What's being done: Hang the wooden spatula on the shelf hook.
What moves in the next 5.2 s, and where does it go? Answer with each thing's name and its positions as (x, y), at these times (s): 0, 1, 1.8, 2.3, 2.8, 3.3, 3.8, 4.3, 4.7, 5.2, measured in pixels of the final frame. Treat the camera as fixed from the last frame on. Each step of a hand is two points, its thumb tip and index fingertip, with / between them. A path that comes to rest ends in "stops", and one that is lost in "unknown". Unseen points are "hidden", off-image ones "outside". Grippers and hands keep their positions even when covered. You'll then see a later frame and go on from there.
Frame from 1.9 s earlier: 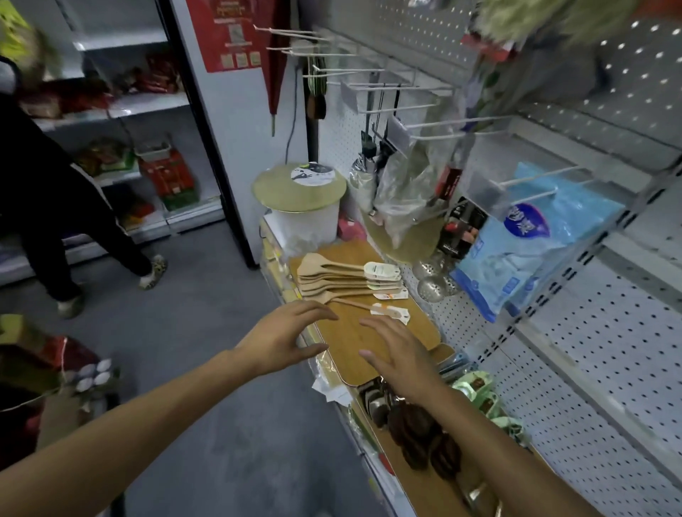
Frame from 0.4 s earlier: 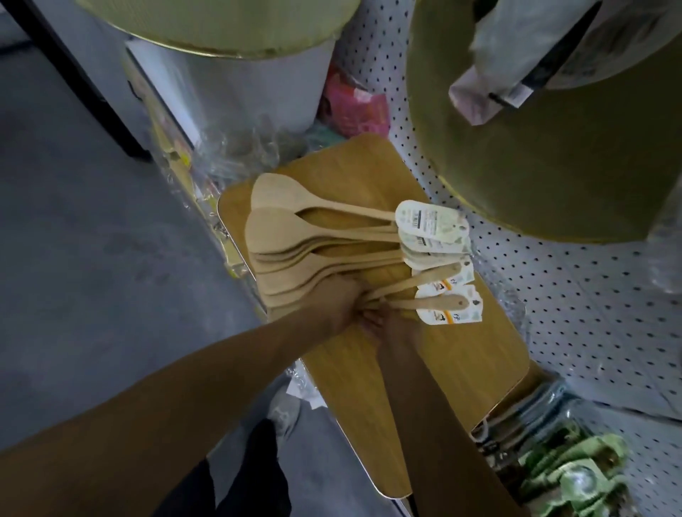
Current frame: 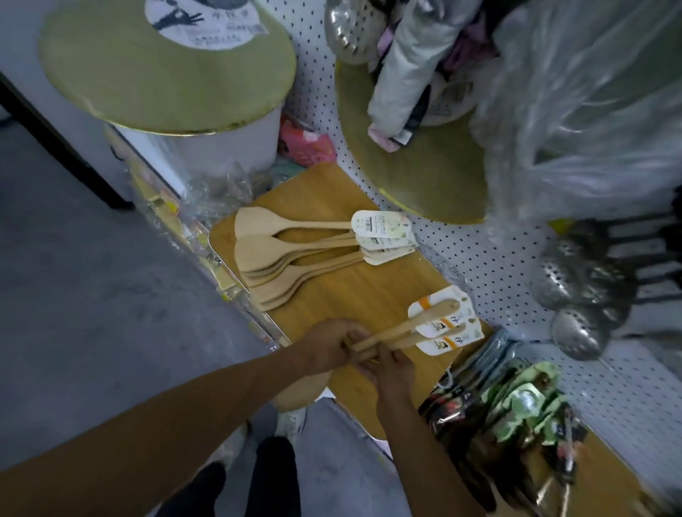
wooden spatula with card label: (368, 343) outside hidden hidden hidden hidden outside outside outside outside
wooden spatula with card label: (390, 348) outside hidden hidden hidden outside outside outside outside outside
left hand: (348, 346)/(356, 338) outside unknown
right hand: (377, 345)/(368, 349) outside unknown

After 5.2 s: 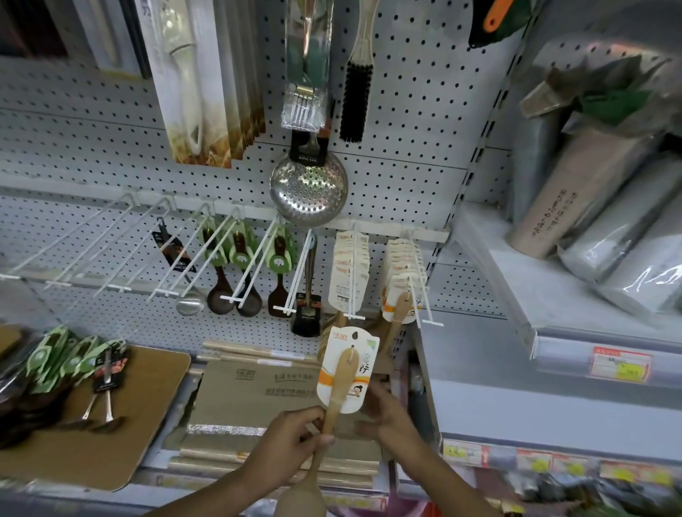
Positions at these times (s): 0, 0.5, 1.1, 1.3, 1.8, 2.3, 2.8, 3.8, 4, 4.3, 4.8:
wooden spatula with card label: (329, 424) (334, 424) (332, 405) (335, 390) (340, 352) (341, 323) (341, 323) hidden hidden hidden hidden
left hand: (332, 437)/(331, 436) (337, 454)/(338, 450) (331, 441)/(326, 443) (332, 416)/(328, 421) (331, 390)/(331, 368) (231, 380)/(240, 348) outside outside outside outside outside
right hand: (347, 430)/(346, 390) (350, 383)/(343, 377) (346, 359)/(340, 353) (347, 340)/(341, 334) (342, 323)/(346, 323) (285, 361)/(283, 339) (27, 409)/(34, 371) outside outside outside outside

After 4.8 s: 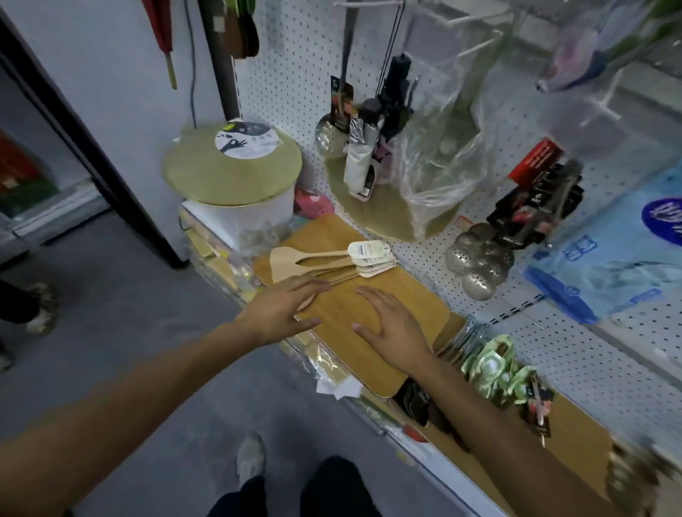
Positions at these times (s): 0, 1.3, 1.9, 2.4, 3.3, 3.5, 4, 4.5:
wooden spatula with card label: (339, 277) (344, 308) (383, 354) outside outside outside outside outside
wooden spatula with card label: (341, 281) (347, 316) (403, 386) outside outside outside outside outside
left hand: (323, 320)/(329, 286) (336, 315)/(341, 312) (381, 363)/(387, 346) outside outside outside outside outside
right hand: (350, 323)/(356, 287) (344, 313)/(339, 314) (404, 379)/(401, 378) outside outside outside outside outside

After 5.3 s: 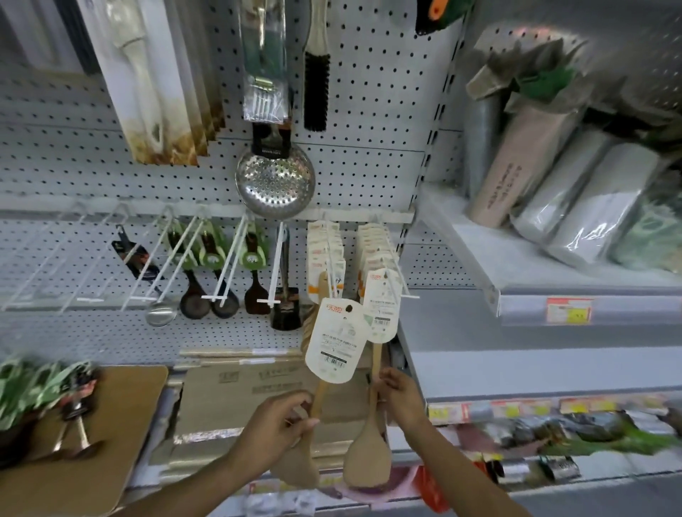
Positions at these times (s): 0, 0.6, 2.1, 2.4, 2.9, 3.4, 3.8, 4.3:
wooden spatula with card label: (319, 394) (323, 399) (326, 333) (325, 318) (325, 318) hidden hidden hidden
wooden spatula with card label: (375, 378) (372, 319) (372, 319) (372, 319) (372, 319) hidden hidden hidden
left hand: (319, 420)/(317, 418) (326, 420)/(327, 415) (304, 392)/(306, 367) (246, 379)/(254, 357) (16, 447)/(27, 410) outside outside outside
right hand: (377, 390)/(373, 385) (323, 392)/(320, 383) (317, 340)/(323, 334) (300, 362)/(304, 344) (80, 417)/(75, 392) outside outside outside

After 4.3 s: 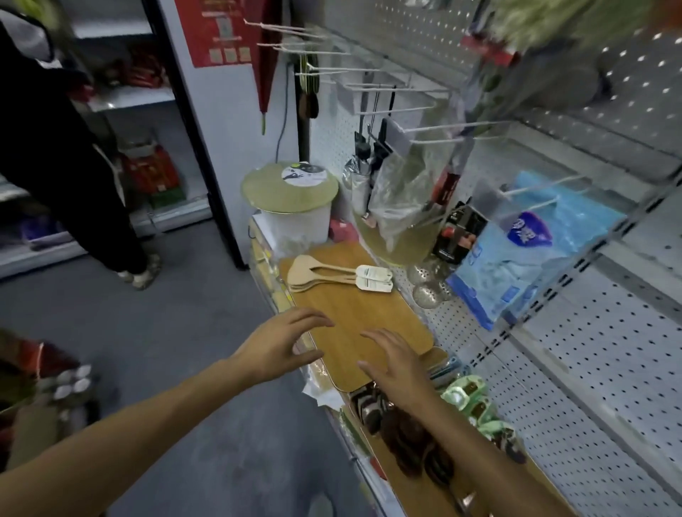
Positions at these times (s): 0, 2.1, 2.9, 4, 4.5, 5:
wooden spatula with card label: (337, 269) (355, 348) (378, 392) outside hidden hidden
wooden spatula with card label: (337, 279) (356, 345) (396, 439) hidden hidden hidden
left hand: (326, 352)/(334, 322) (344, 345)/(344, 339) (361, 407)/(361, 401) unknown
right hand: (357, 359)/(359, 330) (350, 341)/(345, 338) (394, 431)/(401, 445) unknown

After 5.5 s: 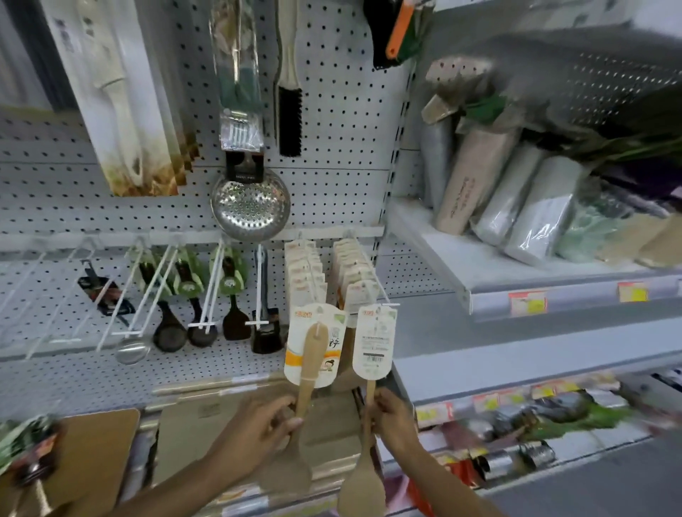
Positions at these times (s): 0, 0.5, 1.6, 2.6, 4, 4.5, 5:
wooden spatula with card label: (304, 400) (319, 397) (314, 413) (311, 380) hidden hidden hidden
wooden spatula with card label: (369, 407) (369, 376) (359, 331) (359, 331) hidden hidden hidden
left hand: (304, 417)/(306, 411) (322, 419)/(318, 412) (317, 454)/(315, 451) (305, 434)/(314, 427) outside unknown
right hand: (373, 412)/(362, 405) (371, 369)/(363, 368) (316, 386)/(311, 378) (312, 354)/(308, 349) outside outside outside

